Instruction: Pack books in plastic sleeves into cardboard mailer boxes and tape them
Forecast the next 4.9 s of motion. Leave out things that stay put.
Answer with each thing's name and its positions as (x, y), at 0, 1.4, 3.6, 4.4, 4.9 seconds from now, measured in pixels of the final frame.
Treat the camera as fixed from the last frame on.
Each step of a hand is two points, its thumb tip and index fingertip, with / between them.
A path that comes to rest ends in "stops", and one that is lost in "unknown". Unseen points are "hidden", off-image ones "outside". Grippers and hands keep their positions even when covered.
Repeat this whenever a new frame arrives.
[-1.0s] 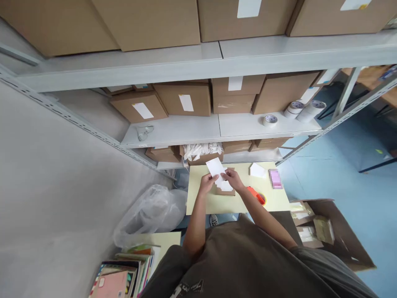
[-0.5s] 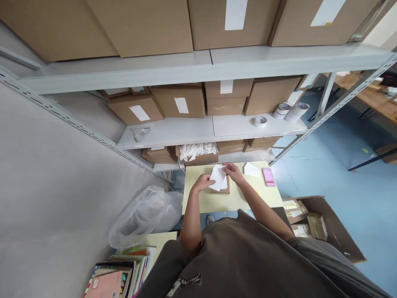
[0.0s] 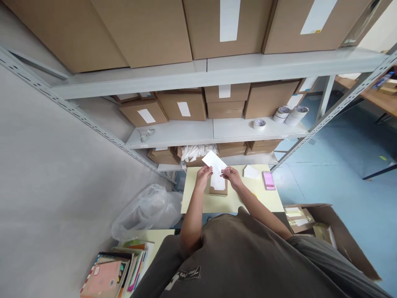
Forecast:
white shipping label: (214, 162) (217, 163) (162, 171) (216, 172) (222, 181)
left hand: (212, 166)/(212, 165) (220, 170)/(218, 169) (161, 174)/(165, 178) (213, 178)/(212, 181) (219, 187)/(218, 191)
right hand: (221, 171)/(224, 172) (226, 172)/(227, 174) (182, 149)/(184, 150) (219, 178)/(220, 181) (225, 189)/(228, 186)

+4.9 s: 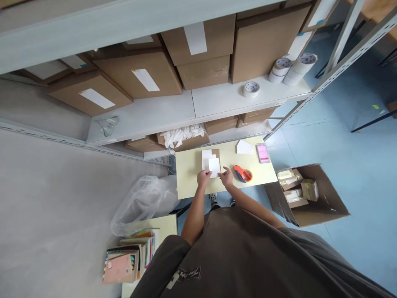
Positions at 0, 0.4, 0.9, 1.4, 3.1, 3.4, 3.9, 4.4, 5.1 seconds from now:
white shipping label: (214, 166) (215, 166) (215, 166) (215, 165) (251, 151) (316, 179) (359, 171) hidden hidden
small cardboard mailer box: (211, 161) (211, 161) (211, 161) (211, 161) (250, 151) (314, 180) (355, 172) (355, 172) hidden
left hand: (211, 172)/(211, 177) (212, 171)/(212, 175) (212, 172)/(211, 173) (213, 169)/(213, 160) (245, 169)/(240, 148) (308, 183)/(304, 173) (337, 167)/(336, 155) (306, 155)/(306, 147) (212, 150)/(211, 143)
right hand: (218, 173)/(221, 169) (219, 173)/(222, 169) (219, 173)/(222, 169) (217, 174)/(218, 165) (250, 168)/(255, 162) (308, 189)/(308, 187) (359, 187)/(359, 184) (338, 166)/(338, 163) (233, 150)/(234, 142)

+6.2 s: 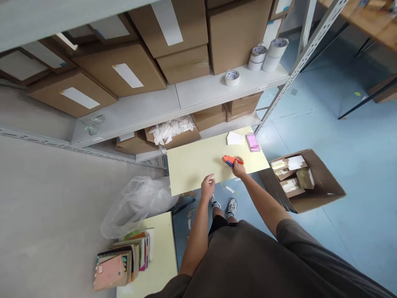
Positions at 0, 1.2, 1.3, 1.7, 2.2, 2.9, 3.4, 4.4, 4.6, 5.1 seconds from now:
orange and blue tape dispenser: (233, 161) (202, 143) (199, 137) (202, 103) (209, 90) stops
small pink book: (109, 272) (109, 272) (109, 272) (109, 272) (109, 272) (109, 272) (109, 272) (113, 289) (114, 297) (101, 264)
left hand: (214, 179)/(215, 174) (166, 141)/(171, 138) (166, 139)/(167, 132) (169, 137)/(153, 125) (177, 141)/(170, 133) (193, 167)/(192, 161) (172, 214)/(169, 207) (122, 286)/(121, 284) (121, 294)/(122, 294) (109, 271)/(111, 260)
right hand: (232, 166)/(232, 161) (200, 150)/(202, 141) (198, 143)/(200, 133) (201, 109)/(202, 102) (209, 95)/(207, 89) (206, 147)/(201, 143) (177, 188)/(171, 185) (138, 264)/(131, 265) (137, 274)/(129, 276) (124, 248)/(118, 239)

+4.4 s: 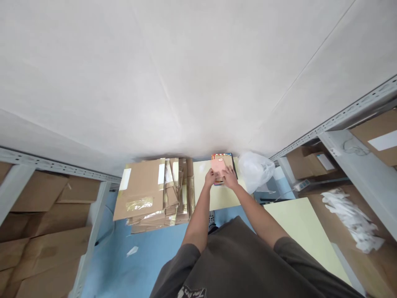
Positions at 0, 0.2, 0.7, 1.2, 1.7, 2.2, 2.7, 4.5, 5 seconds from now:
small pink book: (218, 166) (215, 168) (250, 169) (340, 236) outside outside outside (318, 241) (310, 219)
left hand: (219, 172)/(217, 169) (214, 172)/(210, 169) (243, 174)/(241, 168) (318, 228)/(318, 217) (379, 287)/(378, 274) (396, 281)/(391, 269) outside unknown
right hand: (223, 177)/(221, 170) (220, 179)/(218, 171) (252, 179)/(254, 171) (337, 248)/(339, 241) outside outside outside (310, 245)/(307, 240) unknown

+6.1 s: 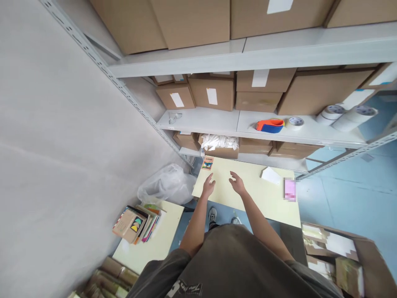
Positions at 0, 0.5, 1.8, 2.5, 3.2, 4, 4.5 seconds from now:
orange and blue tape dispenser: (270, 126) (270, 126) (276, 142) (274, 198) (278, 202) stops
left hand: (216, 180)/(214, 173) (230, 170)/(227, 162) (239, 151)/(240, 143) (241, 176)/(244, 170) (229, 175)/(229, 168) (165, 198)/(162, 194) (163, 190)/(163, 186)
right hand: (230, 179)/(229, 172) (248, 173)/(248, 164) (279, 151)/(278, 149) (275, 205)/(274, 202) (251, 179)/(253, 172) (181, 189)/(179, 183) (175, 186)/(173, 183)

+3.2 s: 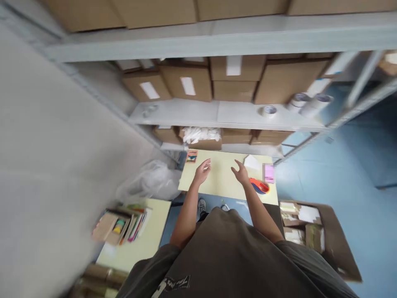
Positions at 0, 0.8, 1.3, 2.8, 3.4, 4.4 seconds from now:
translucent plastic sleeve: hidden hidden hidden (148, 172) (187, 165) (202, 172)
left hand: (210, 167)/(210, 160) (146, 198)/(143, 195) (144, 190)/(145, 186) (154, 178)/(138, 170) (186, 155)/(188, 155) (178, 164)/(180, 168)
right hand: (233, 168)/(234, 161) (163, 187)/(161, 181) (158, 184)/(156, 181) (156, 173)/(154, 166) (196, 168)/(191, 158) (231, 172)/(231, 170)

